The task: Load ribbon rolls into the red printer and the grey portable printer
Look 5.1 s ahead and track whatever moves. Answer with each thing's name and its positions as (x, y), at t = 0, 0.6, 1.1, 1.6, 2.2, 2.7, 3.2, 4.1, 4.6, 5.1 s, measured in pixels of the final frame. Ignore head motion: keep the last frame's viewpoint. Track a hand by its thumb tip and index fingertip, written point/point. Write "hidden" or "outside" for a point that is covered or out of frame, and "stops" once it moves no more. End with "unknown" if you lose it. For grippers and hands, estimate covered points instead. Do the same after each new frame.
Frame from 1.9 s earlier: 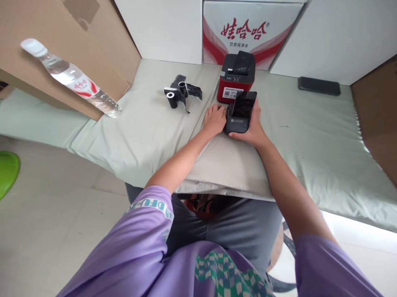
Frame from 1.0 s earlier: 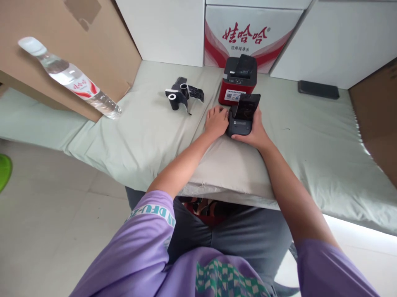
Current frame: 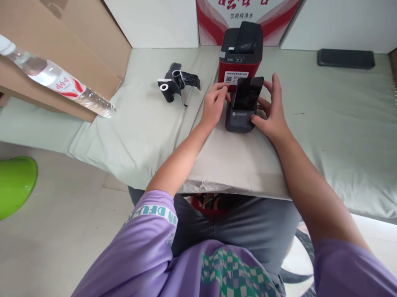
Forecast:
grey portable printer: (241, 116) (241, 115) (241, 114) (241, 115) (239, 120) (238, 124) (237, 125) (238, 121) (239, 120) (237, 122)
black ribbon roll with print-marked tail: (246, 97) (246, 97) (246, 97) (246, 97) (247, 103) (244, 105) (243, 109) (241, 113) (241, 103) (117, 76)
left hand: (224, 86)/(228, 103) (216, 76)/(230, 90) (219, 80)/(236, 84) (228, 88)/(236, 96) (237, 94)/(239, 100) (239, 96)/(236, 104) (237, 115)/(237, 110) (236, 117)/(240, 108) (239, 108)/(243, 100) (130, 56)/(139, 64)
right hand: (246, 119)/(276, 70) (250, 113)/(270, 74) (250, 113)/(268, 75) (248, 112)/(251, 90) (245, 112)/(249, 100) (244, 110)/(249, 105) (255, 98)/(248, 105) (259, 97)/(247, 102) stops

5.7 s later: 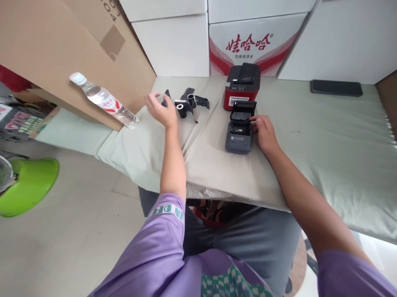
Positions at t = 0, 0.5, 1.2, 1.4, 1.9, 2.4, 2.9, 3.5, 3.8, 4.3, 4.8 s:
black ribbon roll with print-marked tail: (166, 101) (163, 114) stops
black ribbon roll with white core: (182, 110) (180, 97) (244, 128) (243, 127) (241, 128) (243, 128) (246, 129) (244, 124) stops
left hand: (165, 101)/(162, 95) (187, 95)/(182, 91) (250, 132)/(250, 118) (250, 128)/(249, 122) (246, 126)/(240, 128) (242, 137)/(237, 134) (248, 133)/(239, 133) (237, 110)/(236, 113) (240, 128)/(240, 122) (239, 130)/(243, 119) (240, 130)/(244, 116)
right hand: (258, 116)/(248, 121) (258, 116)/(247, 121) (258, 116)/(247, 120) (259, 117)/(247, 120) (258, 117)/(249, 121) (256, 119)/(252, 109) (256, 120)/(252, 108) (247, 123)/(244, 117) (246, 123)/(242, 117) (245, 125)/(241, 116) (244, 126)/(242, 116)

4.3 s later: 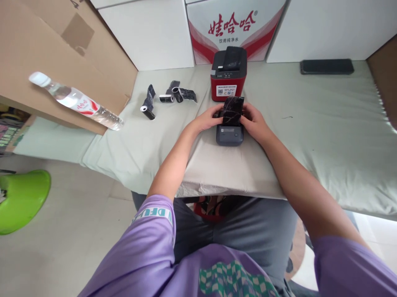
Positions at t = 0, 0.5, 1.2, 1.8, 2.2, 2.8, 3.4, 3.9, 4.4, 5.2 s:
grey portable printer: (230, 131) (230, 131) (230, 131) (230, 131) (230, 131) (227, 125) (268, 78) (266, 82) (266, 85) (266, 85)
red printer with black lid: (229, 75) (229, 75) (229, 75) (229, 75) (229, 75) (229, 75) (229, 75) (229, 75) (229, 76) (227, 115)
black ribbon roll with white core: (232, 114) (232, 114) (232, 114) (232, 114) (232, 114) (231, 112) (277, 62) (277, 57) (274, 64) (274, 64)
left hand: (229, 121)/(233, 109) (230, 121)/(234, 105) (231, 119)/(232, 111) (227, 120)/(233, 111) (232, 117)/(234, 109) (217, 100)/(222, 102) (216, 100)/(221, 101) (217, 95)/(212, 86) unknown
right hand: (234, 115)/(230, 106) (234, 116)/(231, 106) (234, 115)/(233, 108) (234, 116)/(232, 107) (235, 115)/(234, 107) (214, 137)/(245, 111) (253, 86)/(294, 66) (248, 80)/(268, 58) (227, 91)/(243, 67) (223, 135)/(243, 110)

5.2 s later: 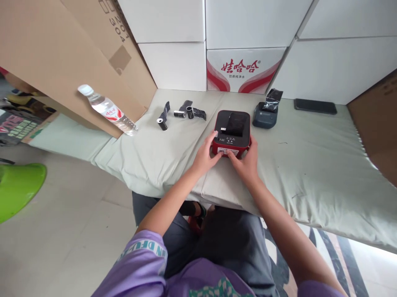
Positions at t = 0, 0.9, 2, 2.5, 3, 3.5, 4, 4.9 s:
left hand: (221, 152)/(216, 132) (222, 152)/(220, 140) (222, 154)/(218, 140) (222, 151)/(214, 133) (222, 150)/(214, 131) (223, 149)/(215, 130) stops

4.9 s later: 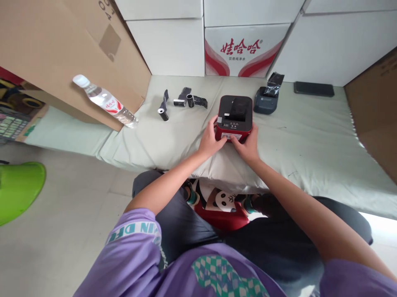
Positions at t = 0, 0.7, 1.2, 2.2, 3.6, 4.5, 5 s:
left hand: (226, 137)/(219, 116) (221, 121)/(220, 121) (222, 121)/(220, 121) (223, 121)/(216, 126) (225, 121)/(214, 125) (225, 121)/(214, 126) (222, 116)/(215, 126)
right hand: (230, 138)/(247, 121) (232, 143)/(246, 123) (231, 142)/(246, 123) (232, 142)/(246, 123) (232, 142)/(247, 122) (245, 117)/(244, 119) (251, 117)/(246, 120)

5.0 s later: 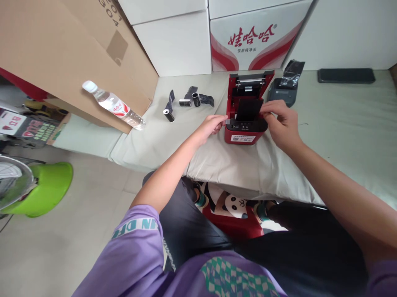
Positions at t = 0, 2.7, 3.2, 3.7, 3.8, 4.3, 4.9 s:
black ribbon roll with print-marked tail: (169, 115) (169, 115) (169, 114) (206, 93) (235, 87) (236, 98) (248, 111)
black ribbon roll with long dark tail: (249, 110) (190, 114) (195, 112) stops
right hand: (263, 113)/(257, 117) (193, 119)/(190, 108) (169, 117)/(172, 113) (207, 101)/(197, 88) (235, 97)/(227, 83) (242, 107)/(236, 99) (252, 112)/(244, 109)

